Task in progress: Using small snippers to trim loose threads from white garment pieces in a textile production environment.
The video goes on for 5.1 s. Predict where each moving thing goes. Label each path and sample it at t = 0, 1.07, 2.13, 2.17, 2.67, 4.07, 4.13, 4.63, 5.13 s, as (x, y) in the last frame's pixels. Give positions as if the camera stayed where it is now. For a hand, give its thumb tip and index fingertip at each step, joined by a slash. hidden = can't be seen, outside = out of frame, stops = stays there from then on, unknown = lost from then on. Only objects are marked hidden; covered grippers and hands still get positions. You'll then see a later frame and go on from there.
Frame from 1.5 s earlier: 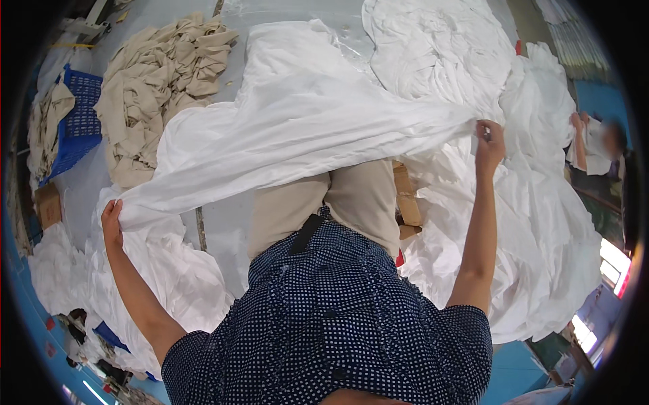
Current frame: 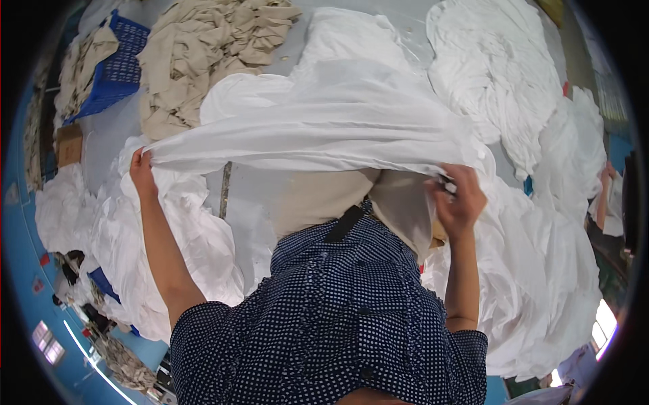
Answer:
white garment: (335, 124) (334, 131) (327, 134) (327, 134) (326, 135) (342, 132) (345, 132) (350, 131) (351, 132)
small black thread snippers: (446, 184) hidden (331, 198) (329, 198) (360, 192) (403, 182) (402, 186) (379, 198) (402, 192)
left hand: (147, 151)/(146, 146) (176, 155)/(175, 149) (329, 196)/(338, 207) (328, 196)/(338, 208) (328, 194)/(337, 211) (360, 191)/(364, 203) (366, 189)/(370, 200) (369, 192)/(375, 204) (369, 190)/(374, 207)
right hand: (439, 181)/(446, 167) (429, 378)/(411, 369) (338, 196)/(331, 185) (339, 196)/(332, 185) (359, 193)/(365, 187) (394, 186)/(402, 176) (391, 190)/(399, 178) (382, 195)/(378, 186) (396, 193)/(405, 185)

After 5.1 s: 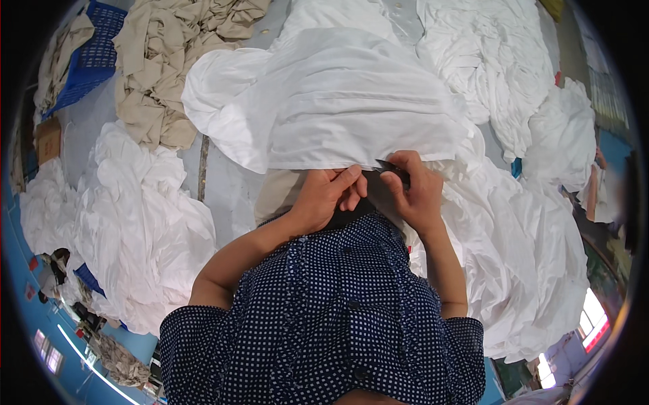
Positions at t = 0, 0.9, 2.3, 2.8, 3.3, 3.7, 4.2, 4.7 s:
white garment: (337, 103) (335, 99) (381, 81) (378, 74) (373, 73) (370, 73) (351, 102) (398, 78)
small black thread snippers: (393, 169) (431, 129) (429, 146) (408, 137) (429, 139) (415, 137) (429, 174) (582, 184)
left hand: (357, 166)/(362, 184) (273, 135)/(283, 128) (396, 122)/(397, 118) (397, 120)/(395, 120) (402, 123)/(400, 126) (404, 122)/(400, 127) (262, 132)/(266, 121) (246, 113)/(249, 104)
right hand: (387, 170)/(396, 161) (429, 140)/(435, 110) (417, 144)/(423, 130) (408, 140)/(416, 130) (419, 148)/(430, 138) (413, 140)/(425, 137) (423, 179)/(444, 151) (575, 172)/(585, 160)

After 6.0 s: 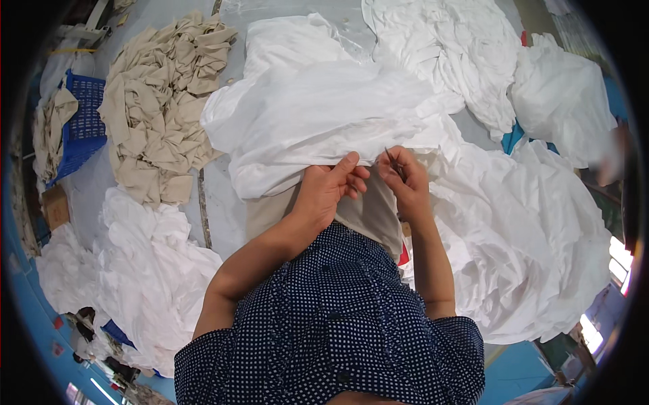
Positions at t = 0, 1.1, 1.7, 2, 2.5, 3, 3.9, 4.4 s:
white garment: (335, 119) (337, 118) (342, 114) (348, 99) (345, 100) (341, 99) (314, 119) (271, 125)
small black thread snippers: (393, 163) (376, 169) (411, 171) (393, 133) (377, 136) (378, 136) (407, 135) (358, 128)
left hand: (352, 157)/(361, 164) (349, 157)/(358, 158) (352, 162)/(342, 161) (353, 128)/(351, 125) (352, 128)/(356, 131) (352, 128)/(355, 132) (248, 112)/(261, 108) (247, 175)/(253, 170)
right hand: (385, 174)/(384, 168) (376, 173)/(383, 167) (396, 180)/(396, 175) (383, 134)/(386, 126) (373, 141)/(379, 130) (371, 137)/(381, 131) (388, 129)/(393, 125) (353, 134)/(355, 125)

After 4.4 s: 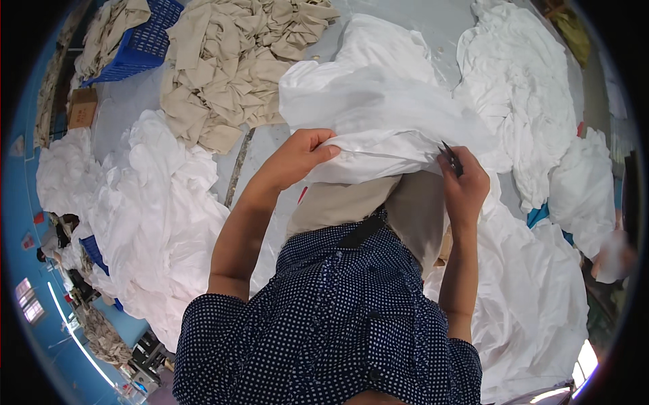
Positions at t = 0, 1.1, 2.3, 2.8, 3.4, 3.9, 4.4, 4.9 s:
white garment: (380, 119) (369, 121) (367, 122) (367, 114) (372, 115) (371, 114) (384, 117) (383, 115)
small black thread snippers: (451, 158) (375, 174) (355, 180) (404, 138) (415, 122) (413, 130) (406, 162) (396, 163)
left hand: (337, 154)/(341, 152) (336, 160)/(350, 159) (339, 158)/(352, 162) (350, 157)/(353, 143) (359, 155)/(362, 145) (365, 159)/(374, 158) (369, 160)/(378, 158) (368, 164)/(375, 160)
right hand: (445, 162)/(450, 154) (362, 178)/(375, 169) (360, 181)/(356, 171) (399, 141)/(399, 126) (393, 138)/(391, 133) (391, 126)/(399, 120) (394, 164)/(410, 158) (388, 166)/(404, 159)

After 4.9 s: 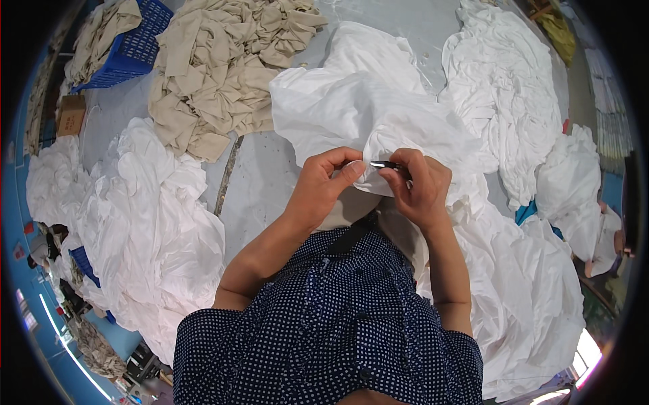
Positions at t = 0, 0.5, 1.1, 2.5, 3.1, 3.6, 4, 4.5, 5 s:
small black thread snippers: (388, 165) (389, 168) (386, 168) (387, 183) (398, 181) (411, 208) (389, 177) (389, 175) (397, 183)
right hand: (381, 168)/(396, 161) (380, 171)/(396, 162) (378, 172)/(394, 163) (379, 188)/(382, 170) (388, 180)/(390, 174) (393, 213)/(393, 203) (380, 180)/(396, 171) (378, 178)/(395, 170) (379, 186)/(393, 176)

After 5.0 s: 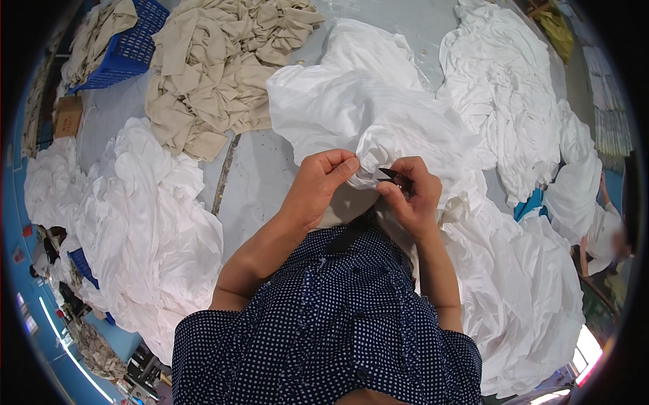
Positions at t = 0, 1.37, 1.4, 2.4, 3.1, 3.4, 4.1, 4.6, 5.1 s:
white garment: (371, 119) (406, 123) (402, 122) (396, 129) (382, 127) (379, 128) (402, 112) (383, 115) (385, 103)
small black thread snippers: (396, 179) (530, 184) (515, 185) (464, 210) (447, 176) (476, 157) (504, 173) (412, 162) (414, 158)
left hand: (355, 162)/(363, 164) (316, 120)/(318, 114) (324, 121)/(322, 114) (327, 139)/(326, 134) (340, 173)/(337, 145) (331, 166)/(327, 151) (358, 144)/(357, 126) (339, 166)/(341, 159) (349, 121)/(348, 114)
right hand: (377, 183)/(392, 172) (528, 182)/(531, 175) (511, 181)/(514, 176) (448, 212)/(447, 215) (440, 174)/(442, 158) (466, 154)/(463, 149) (498, 163)/(503, 159) (405, 165)/(407, 145) (407, 162)/(410, 148)

